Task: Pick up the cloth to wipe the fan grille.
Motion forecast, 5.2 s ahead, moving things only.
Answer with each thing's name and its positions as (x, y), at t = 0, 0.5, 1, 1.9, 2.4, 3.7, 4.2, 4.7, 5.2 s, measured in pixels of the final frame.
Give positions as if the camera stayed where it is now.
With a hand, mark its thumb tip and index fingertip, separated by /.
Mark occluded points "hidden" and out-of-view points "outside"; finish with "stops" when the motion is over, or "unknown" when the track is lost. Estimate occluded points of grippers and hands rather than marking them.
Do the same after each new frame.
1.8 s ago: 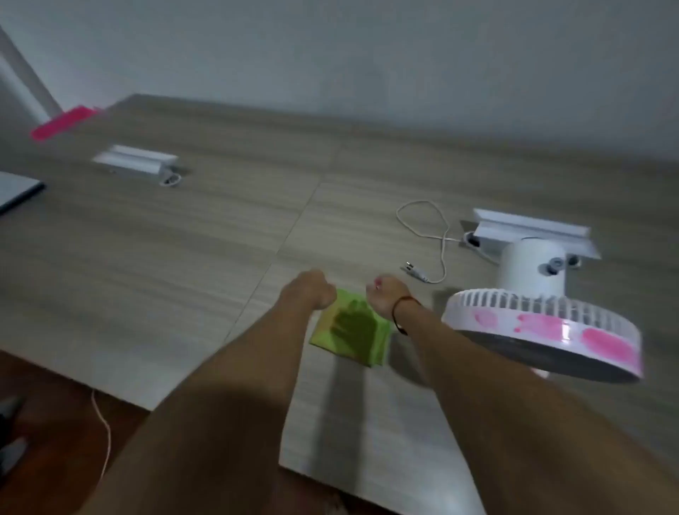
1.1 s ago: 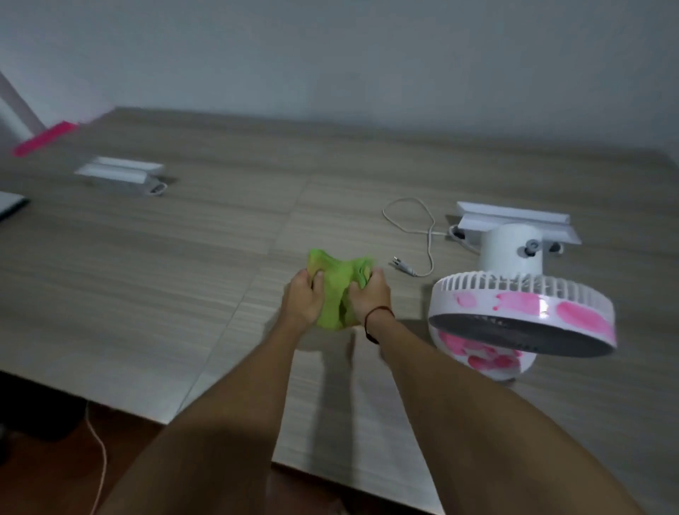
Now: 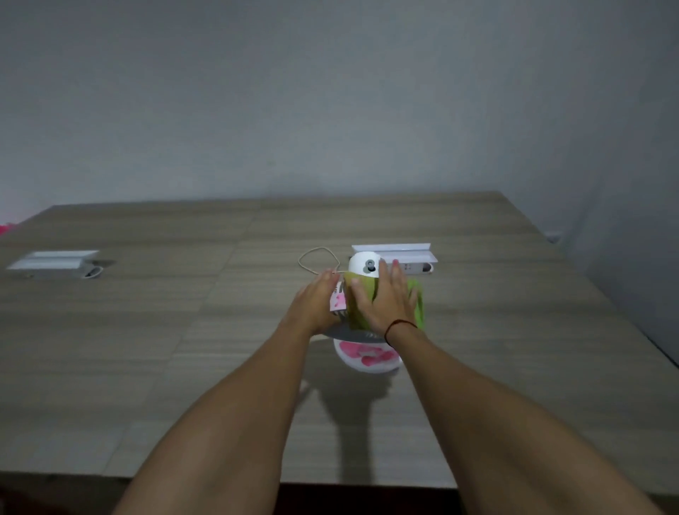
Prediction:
green cloth: (384, 301) (395, 282) (401, 289) (405, 314) (385, 280) (394, 268) (381, 270) (389, 258) (382, 267)
left hand: (344, 322)/(339, 275) (362, 312)/(351, 288) (358, 306)/(352, 287) (370, 300)/(358, 263) (365, 295)/(356, 264) (360, 286)/(350, 252) (375, 244)/(364, 260) (376, 237)/(365, 242) (372, 248)/(363, 232)
right hand: (356, 278)/(382, 257) (408, 274)/(402, 279) (364, 274)/(368, 256) (426, 295)/(405, 303) (390, 266)/(388, 255) (403, 258)/(390, 265) (400, 267)/(402, 268) (398, 254)/(396, 263) (402, 262)/(400, 262)

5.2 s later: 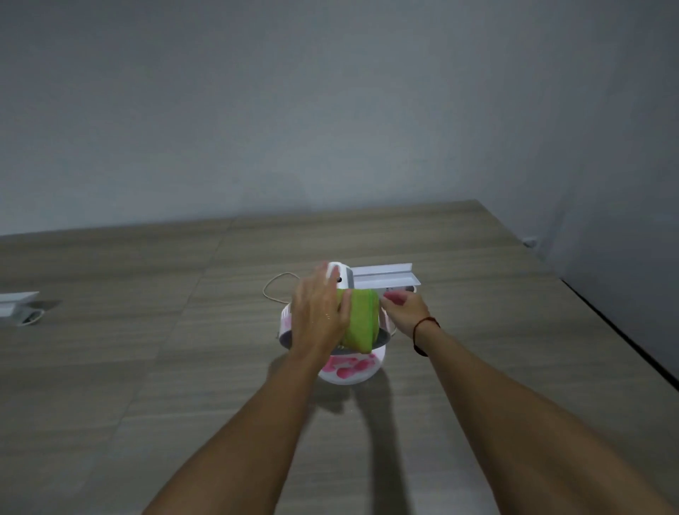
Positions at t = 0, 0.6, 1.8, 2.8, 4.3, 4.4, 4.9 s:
green cloth: (359, 316) (289, 305) (304, 313) (330, 281) (299, 281) (295, 300) (312, 277)
left hand: (347, 291)/(336, 270) (290, 298)/(284, 293) (289, 296)/(295, 302) (334, 277)/(328, 256) (293, 279)/(303, 285) (290, 293)/(313, 299) (314, 276)/(309, 268)
right hand: (382, 300)/(381, 298) (369, 298)/(365, 310) (361, 266)/(359, 282) (363, 271)/(358, 288) (347, 262)/(354, 266) (350, 262)/(359, 262) (351, 254)/(353, 272)

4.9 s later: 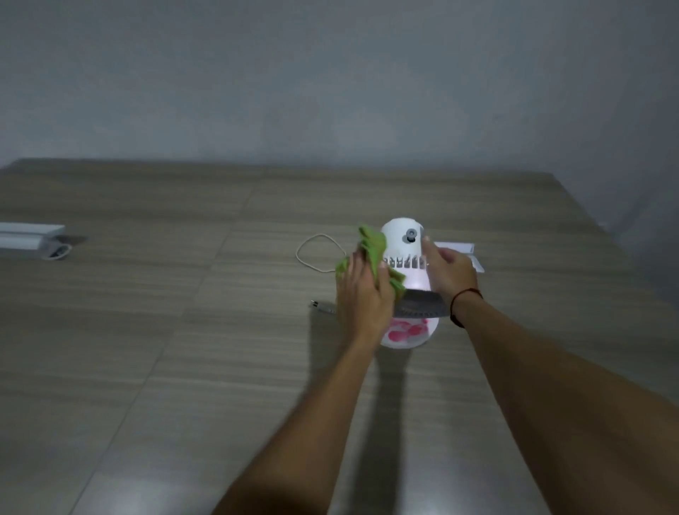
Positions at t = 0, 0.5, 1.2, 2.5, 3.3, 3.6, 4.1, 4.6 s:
green cloth: (375, 259) (448, 284) (442, 282) (450, 311) (450, 315) (453, 293) (424, 284) (409, 279)
left hand: (380, 259)/(371, 245) (418, 232)/(411, 214) (376, 254)/(374, 242) (371, 253)/(371, 241) (370, 251)/(369, 236) (368, 246)/(366, 235) (357, 239)/(380, 260) (392, 252)/(372, 264)
right hand: (427, 235)/(422, 255) (473, 225)/(486, 233) (437, 256)/(434, 241) (448, 275)/(435, 281) (444, 279)/(439, 284) (462, 262)/(446, 269) (397, 233)/(381, 231) (433, 259)/(442, 262)

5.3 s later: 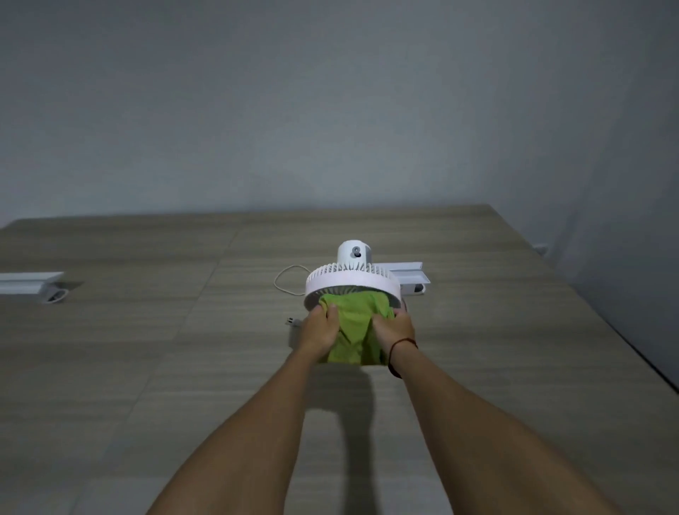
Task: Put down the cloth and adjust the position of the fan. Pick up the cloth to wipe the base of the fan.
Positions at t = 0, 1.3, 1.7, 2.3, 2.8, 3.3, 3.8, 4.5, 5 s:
green cloth: (355, 327) (353, 405) (359, 439) (359, 439) (359, 439) (359, 439) (359, 439) (367, 458) (388, 428)
white desk fan: (353, 287) (353, 287) (353, 287) (354, 296) (354, 309) (357, 358) (363, 382) (363, 398) (363, 398)
left hand: (332, 303)/(329, 313) (344, 401)/(333, 379) (332, 409)/(325, 398) (332, 331)/(327, 319) (327, 343)/(324, 332) (326, 392)/(320, 374) (324, 417)/(319, 395) (344, 460)/(332, 455) (318, 429)/(311, 414)
right hand: (377, 319)/(377, 308) (360, 406)/(357, 387) (367, 409)/(376, 388) (390, 329)/(392, 326) (391, 341)/(389, 338) (395, 387)/(391, 370) (404, 406)/(403, 396) (380, 461)/(404, 479) (401, 432)/(421, 403)

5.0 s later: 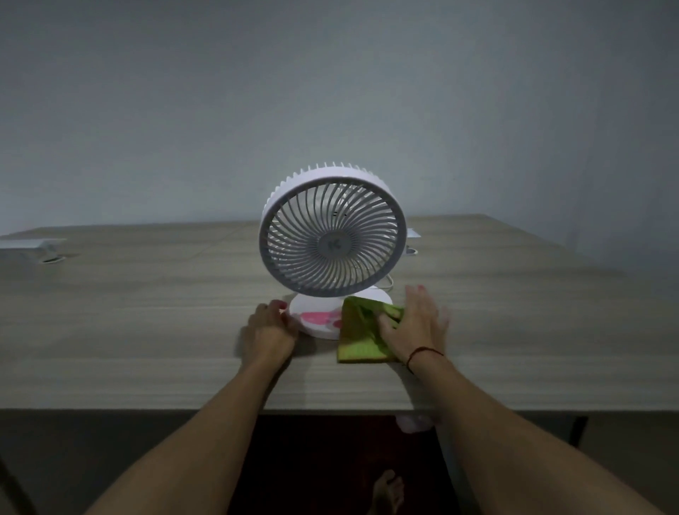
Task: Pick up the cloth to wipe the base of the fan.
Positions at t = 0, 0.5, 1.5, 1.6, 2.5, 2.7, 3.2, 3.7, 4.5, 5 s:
green cloth: (368, 330) (388, 318) (394, 311) (403, 309) (376, 311) (403, 311) (394, 318) (391, 317) (397, 319) (402, 315)
left hand: (288, 313)/(283, 306) (299, 317)/(296, 302) stops
right hand: (380, 310)/(402, 289) (389, 307)/(385, 306) (369, 292)/(369, 300) (360, 294)/(361, 304) (368, 301)/(366, 302) (354, 299)/(354, 301) (345, 309)/(345, 314) (346, 310)/(347, 310) (347, 311)/(346, 311) (361, 308)/(358, 313)

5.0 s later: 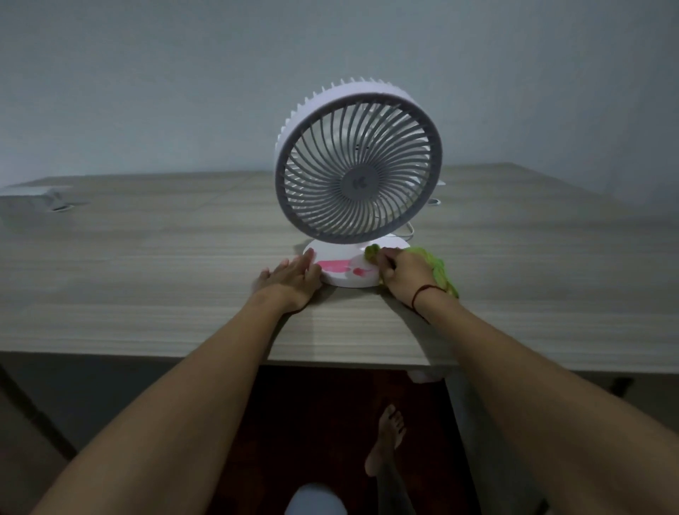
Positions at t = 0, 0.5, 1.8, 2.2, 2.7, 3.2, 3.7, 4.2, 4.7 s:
green cloth: (426, 267) (393, 308) (387, 303) (377, 303) (376, 300) (365, 298) (344, 281) (359, 283) (332, 273)
left hand: (316, 268)/(313, 250) (341, 267)/(321, 292) (356, 270)/(343, 266) (345, 268)/(330, 267) (341, 266)/(329, 267) (333, 263)/(324, 264) (322, 250)/(311, 258) (351, 267)/(342, 263) (330, 254)/(308, 245)
right hand: (381, 258)/(377, 264) (410, 251)/(400, 259) (407, 281)/(424, 281) (377, 299)/(409, 276) (404, 262)/(401, 274) (382, 262)/(397, 267) (379, 253)/(372, 255) (399, 258)/(395, 254) (388, 261)/(390, 258)

